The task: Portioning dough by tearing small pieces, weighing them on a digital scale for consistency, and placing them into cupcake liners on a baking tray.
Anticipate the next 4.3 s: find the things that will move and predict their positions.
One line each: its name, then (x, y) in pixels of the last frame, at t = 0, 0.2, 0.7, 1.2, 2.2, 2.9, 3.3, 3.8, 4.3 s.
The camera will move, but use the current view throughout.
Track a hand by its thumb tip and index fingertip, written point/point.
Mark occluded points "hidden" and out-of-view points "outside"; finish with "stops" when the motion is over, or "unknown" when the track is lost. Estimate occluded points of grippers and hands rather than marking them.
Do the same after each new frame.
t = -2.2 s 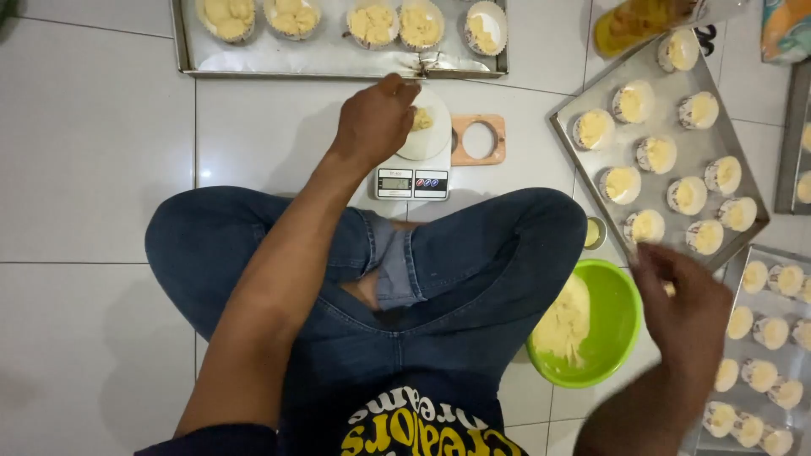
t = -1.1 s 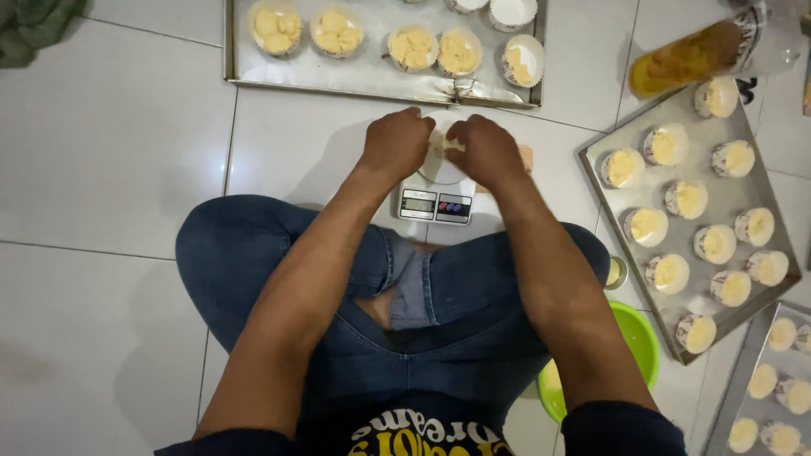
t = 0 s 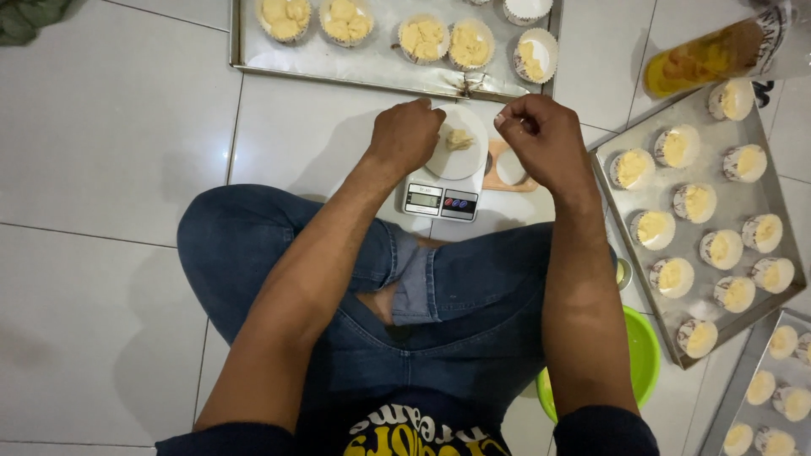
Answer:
small dough scrap: hidden hidden hidden hidden (507, 107) (645, 219) (676, 278) hidden hidden
left hand: (429, 134)/(434, 121) (429, 133)/(433, 120) (427, 133)/(432, 120) (426, 134)/(431, 121) (451, 144)/(459, 133) (447, 118)/(448, 81) (448, 124)/(450, 98) (454, 125)/(459, 98) (454, 134)/(459, 116)
right hand: (509, 129)/(504, 122) (506, 130)/(501, 122) (504, 129)/(502, 122) (478, 148)/(476, 132) (507, 113)/(511, 107) (664, 236)/(656, 215) (707, 290)/(692, 278) (620, 341)/(618, 338) (618, 227)/(619, 230)

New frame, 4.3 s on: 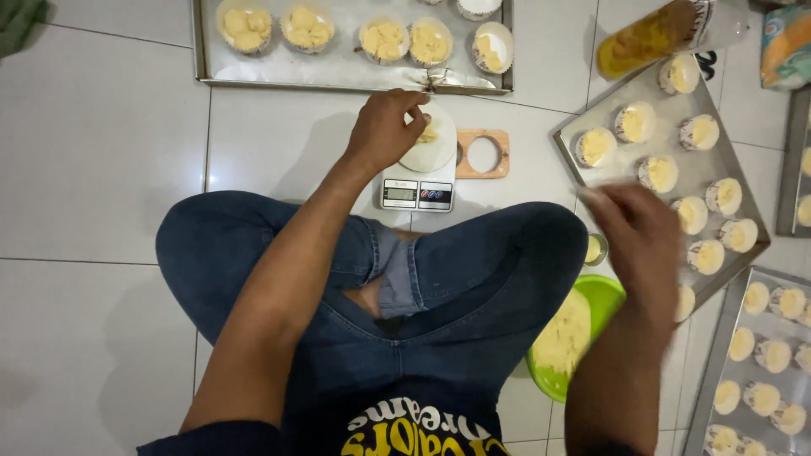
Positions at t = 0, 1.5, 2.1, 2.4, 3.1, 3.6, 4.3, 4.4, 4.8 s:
left hand: (423, 120)/(426, 102) (402, 127)/(402, 131) (401, 129)/(404, 131) (416, 134)/(409, 117) (421, 100)/(422, 71) (407, 95)/(409, 63) (399, 183)/(404, 178) (396, 185)/(401, 178) (391, 168)/(394, 167)
right hand: (591, 196)/(592, 198) (442, 119)/(441, 115) (488, 67)/(483, 59) (503, 61)/(501, 50) (584, 314)/(598, 294) (587, 326)/(610, 307) (438, 118)/(432, 73) (431, 125)/(426, 78) (426, 134)/(431, 84)

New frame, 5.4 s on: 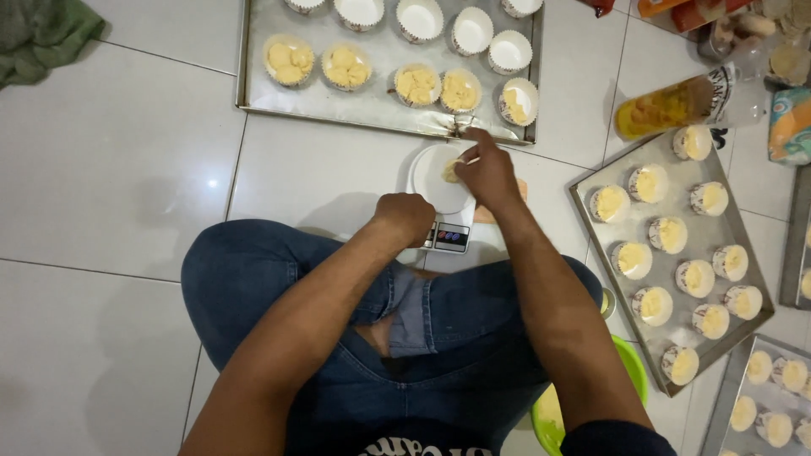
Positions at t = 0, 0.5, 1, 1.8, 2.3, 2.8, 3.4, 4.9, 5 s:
pale yellow dough portion: (451, 171) (522, 108) (522, 99) (519, 98) (518, 101) (518, 104) (522, 121) stops
left hand: (408, 230)/(410, 229) (408, 226)/(412, 224) (411, 223)/(414, 224) (413, 226)/(414, 227) (413, 225)/(415, 227) (410, 224)/(414, 226) (411, 222)/(414, 225) (614, 451)/(632, 434) (599, 439)/(619, 414)
right hand: (458, 171)/(465, 134) (531, 109)/(563, 86) (529, 81)/(553, 74) (532, 96)/(552, 45) (540, 96)/(541, 69) (540, 97)/(546, 65) (548, 98)/(548, 74) (554, 376)/(564, 362) (586, 414)/(583, 411)

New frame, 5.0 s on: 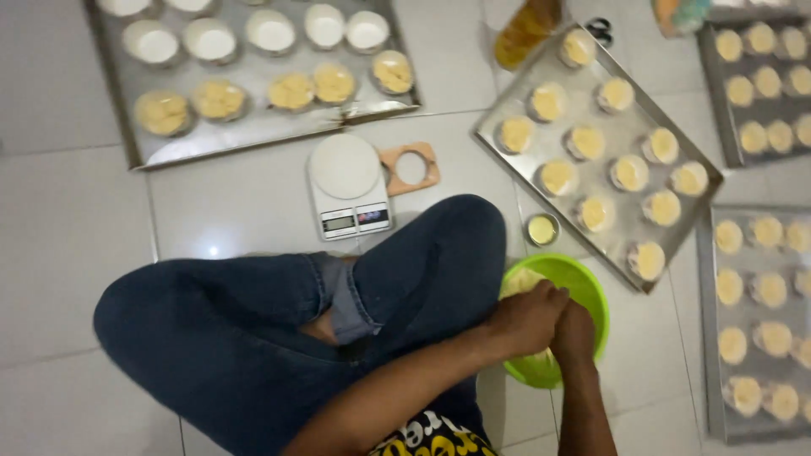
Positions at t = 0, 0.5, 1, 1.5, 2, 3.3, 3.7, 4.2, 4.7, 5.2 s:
pale yellow dough portion: hidden (581, 316) (566, 312) (639, 338) (451, 162) (362, 166) (363, 166) (351, 160) (356, 170) (357, 174)
left hand: (549, 325)/(563, 297) (552, 323)/(556, 319) (552, 316)/(556, 308) (555, 327)/(564, 315) (434, 210)/(430, 214) (354, 177)/(351, 164) (357, 179)/(352, 160) (345, 153)/(319, 131) (350, 176)/(347, 145) (350, 175)/(344, 147)
right hand: (552, 313)/(552, 313) (584, 325)/(586, 314) (555, 322)/(561, 300) (650, 342)/(639, 325) (444, 179)/(439, 146) (382, 155)/(367, 129) (372, 170)/(359, 146) (374, 169)/(360, 142) (366, 177)/(351, 127) (379, 165)/(350, 120)

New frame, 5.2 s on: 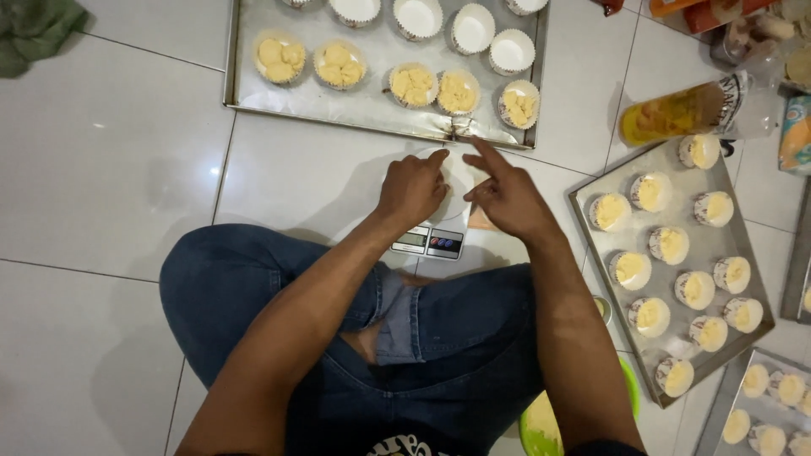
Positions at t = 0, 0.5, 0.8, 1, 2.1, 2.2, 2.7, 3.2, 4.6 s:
small dough piece: hidden hidden hidden hidden hidden hidden hidden (670, 423) outside
left hand: (440, 187)/(445, 155) (448, 170)/(454, 134) (447, 161)/(450, 131) (445, 162)/(448, 133) (444, 167)/(449, 142) (445, 166)/(449, 141) (550, 260)/(559, 234) (682, 432)/(669, 408) (573, 401)/(598, 388)
right hand: (486, 197)/(475, 138) (503, 184)/(493, 140) (503, 176)/(497, 150) (501, 175)/(497, 150) (585, 298)/(591, 300) (602, 302)/(602, 295) (698, 360)/(712, 351) (658, 420)/(669, 412) outside

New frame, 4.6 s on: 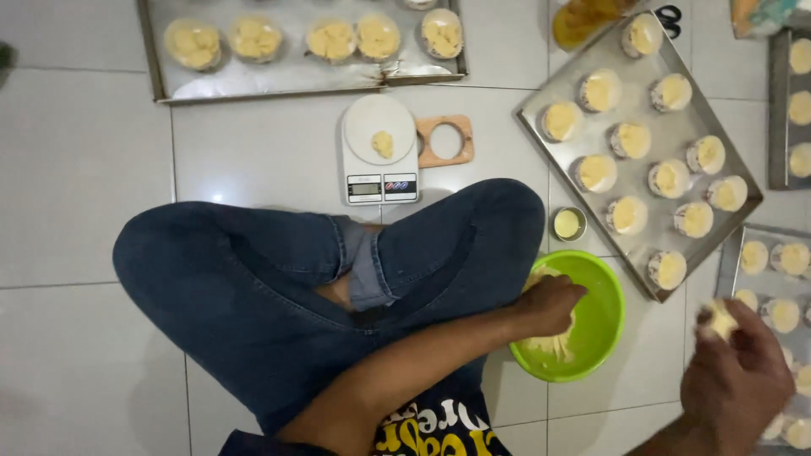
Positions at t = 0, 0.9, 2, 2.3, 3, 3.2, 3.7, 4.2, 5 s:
small dough piece: (720, 320) (393, 127) (396, 131) (397, 130) hidden hidden hidden hidden hidden
left hand: (559, 312)/(581, 294) (392, 133)/(391, 127) (397, 138)/(384, 127) (397, 129)/(378, 119) (361, 108)/(355, 88) (359, 105)/(353, 84) (358, 105)/(353, 86) (357, 107)/(354, 89) (376, 136)/(383, 125)
right hand: (710, 330)/(736, 306) (405, 150)/(399, 101) (406, 121)/(395, 102) (405, 131)/(396, 110) (413, 114)/(407, 93) (415, 111)/(409, 92) (414, 110)/(408, 95) (402, 122)/(391, 114) (394, 133)/(389, 124)

